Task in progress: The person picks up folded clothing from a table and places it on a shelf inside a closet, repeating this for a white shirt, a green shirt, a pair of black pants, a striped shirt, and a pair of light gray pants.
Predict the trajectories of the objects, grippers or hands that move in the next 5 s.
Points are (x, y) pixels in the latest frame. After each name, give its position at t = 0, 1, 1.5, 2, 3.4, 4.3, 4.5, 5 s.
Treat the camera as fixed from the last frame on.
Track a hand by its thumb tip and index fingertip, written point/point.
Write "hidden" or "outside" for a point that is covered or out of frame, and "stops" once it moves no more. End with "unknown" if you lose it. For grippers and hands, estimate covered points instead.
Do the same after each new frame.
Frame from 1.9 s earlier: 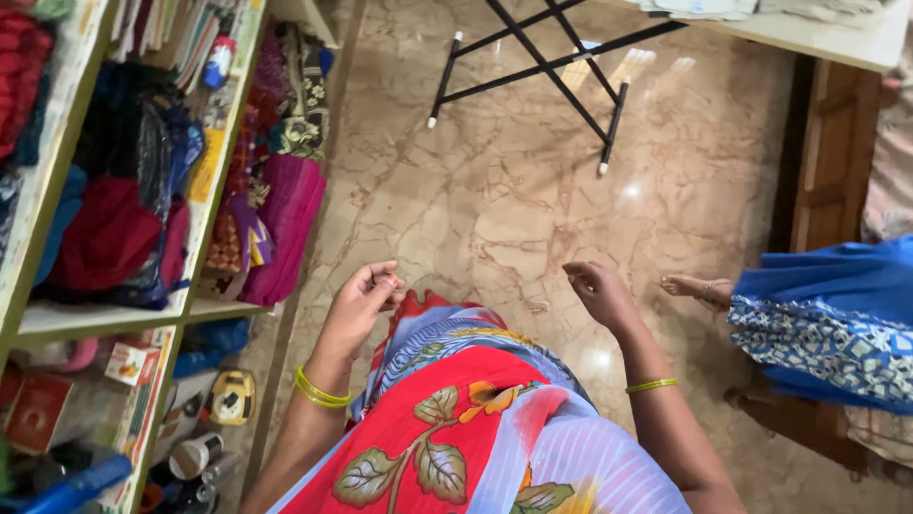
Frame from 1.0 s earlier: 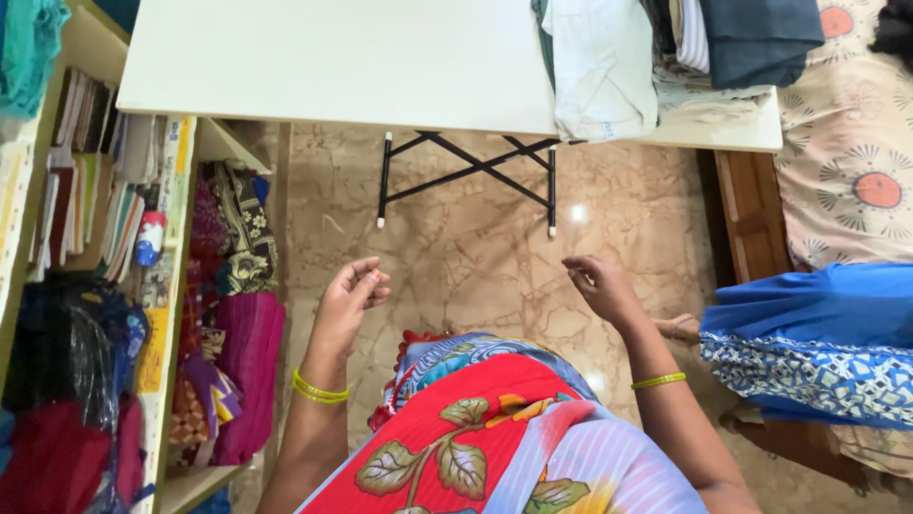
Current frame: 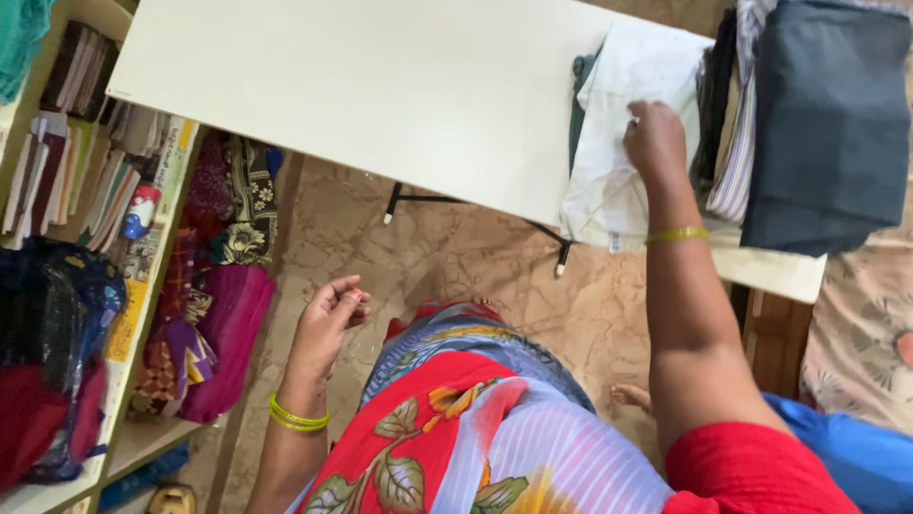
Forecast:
folded white shirt: (628, 136) (630, 152) (638, 126) (625, 144) (429, 278) (285, 458) (264, 490) outside
left hand: (354, 294)/(359, 281) (351, 300)/(354, 289) (349, 295)/(353, 285) (382, 239)/(385, 219) outside/(278, 460) outside outside outside
right hand: (634, 120)/(630, 107) (663, 77)/(682, 52) (659, 32)/outside (659, 84)/(644, 44) (446, 259)/(433, 222) outside outside outside

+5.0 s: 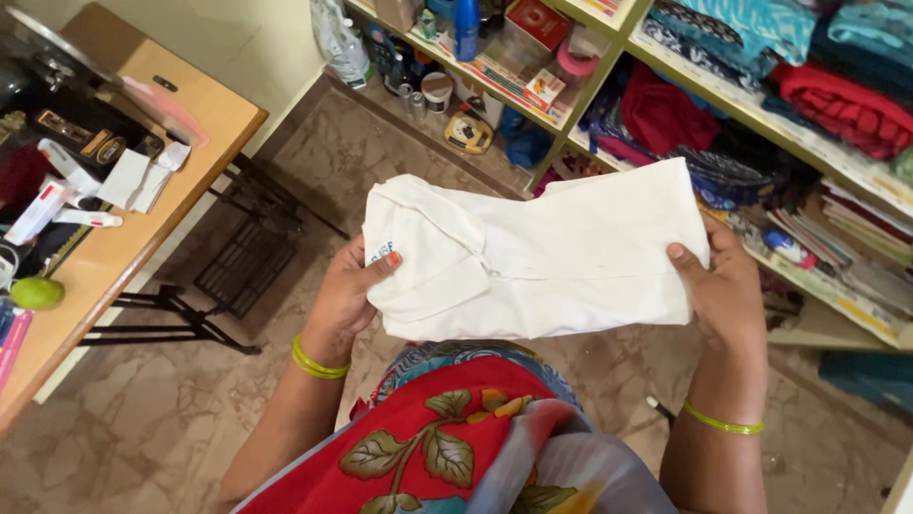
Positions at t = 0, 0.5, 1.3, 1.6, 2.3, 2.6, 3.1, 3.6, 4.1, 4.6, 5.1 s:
folded white shirt: (539, 260) (519, 218) (453, 136) (438, 142) (476, 19) outside (367, 9) outside outside outside outside
left hand: (397, 256)/(406, 233) (391, 249)/(390, 235) (482, 148)/(497, 51) (483, 135)/(506, 60) unknown
right hand: (668, 244)/(680, 212) (624, 193)/(632, 149) (487, 140)/(499, 100) (521, 126)/(523, 98) (566, 71)/(520, 78) (595, 81)/(549, 74) (536, 130)/(515, 130) (515, 46)/(519, 5) outside outside outside

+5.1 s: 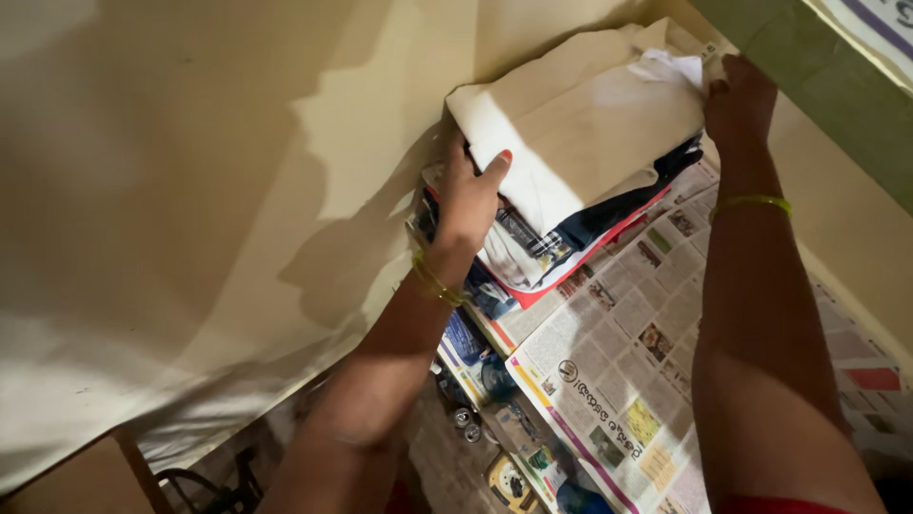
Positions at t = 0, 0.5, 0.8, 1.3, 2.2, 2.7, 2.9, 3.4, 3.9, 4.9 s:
folded white shirt: (578, 126) (590, 137) (570, 202) (570, 202) hidden hidden hidden hidden hidden hidden
left hand: (506, 159)/(478, 128) (519, 197)/(475, 149) (462, 345)/(453, 311) outside outside outside outside outside outside outside
right hand: (721, 74)/(728, 74) (662, 117)/(675, 94) (673, 220)/(692, 195) outside outside outside outside outside outside outside

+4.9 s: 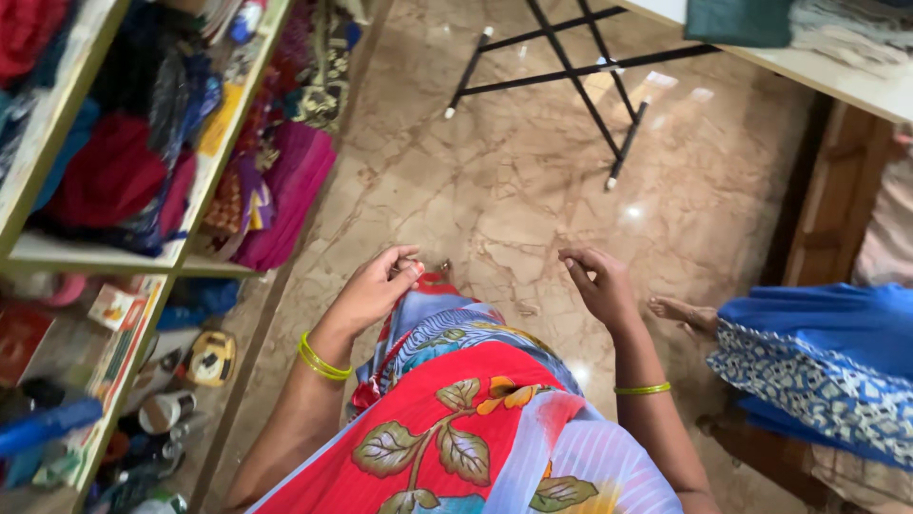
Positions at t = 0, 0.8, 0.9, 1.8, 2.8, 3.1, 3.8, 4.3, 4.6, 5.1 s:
folded green shirt: (739, 17) (739, 17) (739, 17) outside outside outside (326, 156) (260, 326) (228, 377) (241, 395)
left hand: (419, 270)/(420, 251) (480, 167)/(481, 156) (488, 158)/(487, 148) (505, 132)/(498, 127) (592, 15)/(585, 4) (523, 17)/(535, 21) (304, 133)/(338, 139) (97, 451)/(100, 369) outside/(90, 484) outside
right hand: (568, 261)/(565, 254) (643, 172)/(638, 165) (660, 154)/(655, 144) (676, 46)/(670, 51) outside (540, 5)/(525, 11) (384, 261)/(362, 253) (335, 194)/(304, 223) (318, 156)/(284, 206) (297, 144)/(283, 212)

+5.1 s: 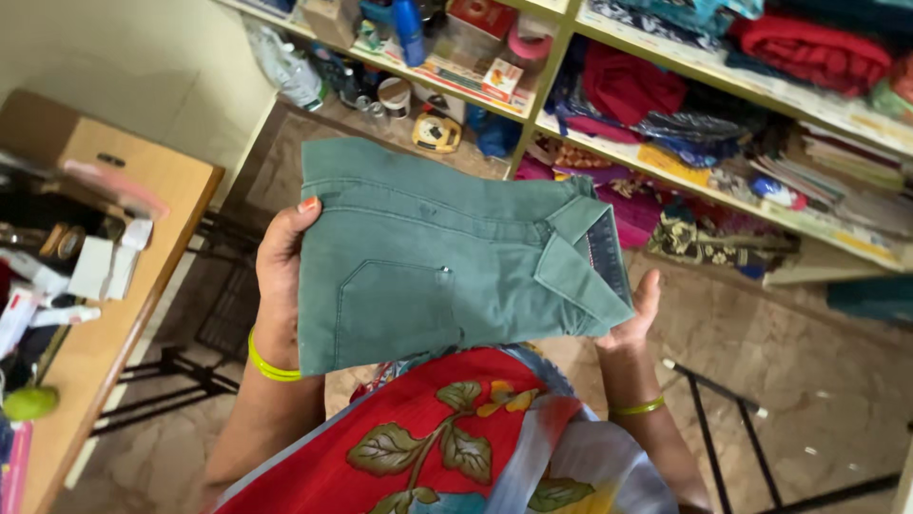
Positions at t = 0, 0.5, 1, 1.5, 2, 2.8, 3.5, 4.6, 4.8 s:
folded green shirt: (456, 257) (437, 245) (362, 184) (317, 205) (324, 200) outside outside outside outside
left hand: (310, 205)/(350, 193) (270, 226)/(313, 209) (215, 137)/(256, 123) (312, 166)/(325, 153) (295, 151)/(318, 141) (374, 88)/(432, 72) (300, 146)/(319, 116) outside outside
right hand: (663, 272)/(589, 246) (655, 229)/(573, 205) (487, 178)/(483, 157) (310, 190)/(240, 119) (318, 162)/(244, 114) outside outside outside outside

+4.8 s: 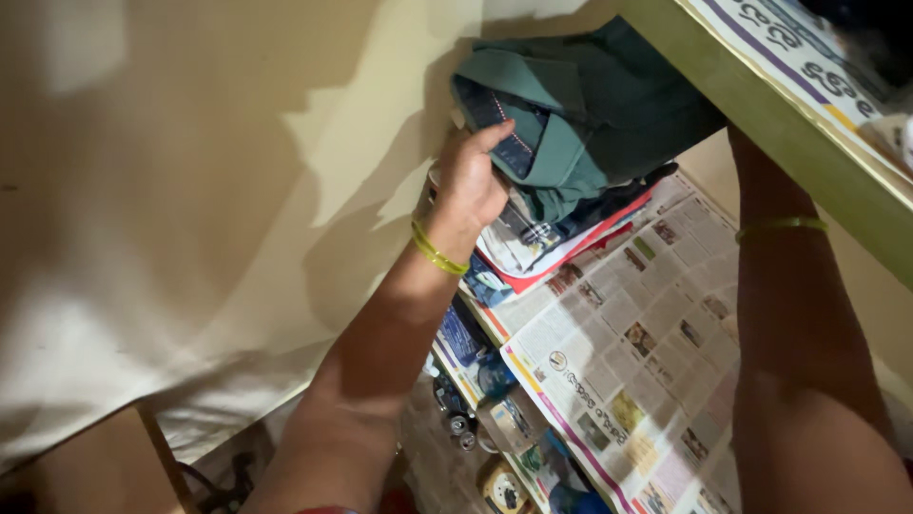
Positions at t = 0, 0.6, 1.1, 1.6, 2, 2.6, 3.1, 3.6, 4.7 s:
folded green shirt: (592, 114) (589, 87) (594, 85) (560, 84) (500, 120) hidden hidden hidden hidden
left hand: (508, 123)/(513, 100) (512, 128)/(506, 97) (523, 129)/(493, 78) (487, 197)/(478, 159) (410, 463)/(415, 449) outside outside outside outside
right hand: (782, 31)/(770, 11) outside (707, 39)/(727, 31) (644, 83)/(658, 60) (614, 315)/(608, 307) outside outside outside outside

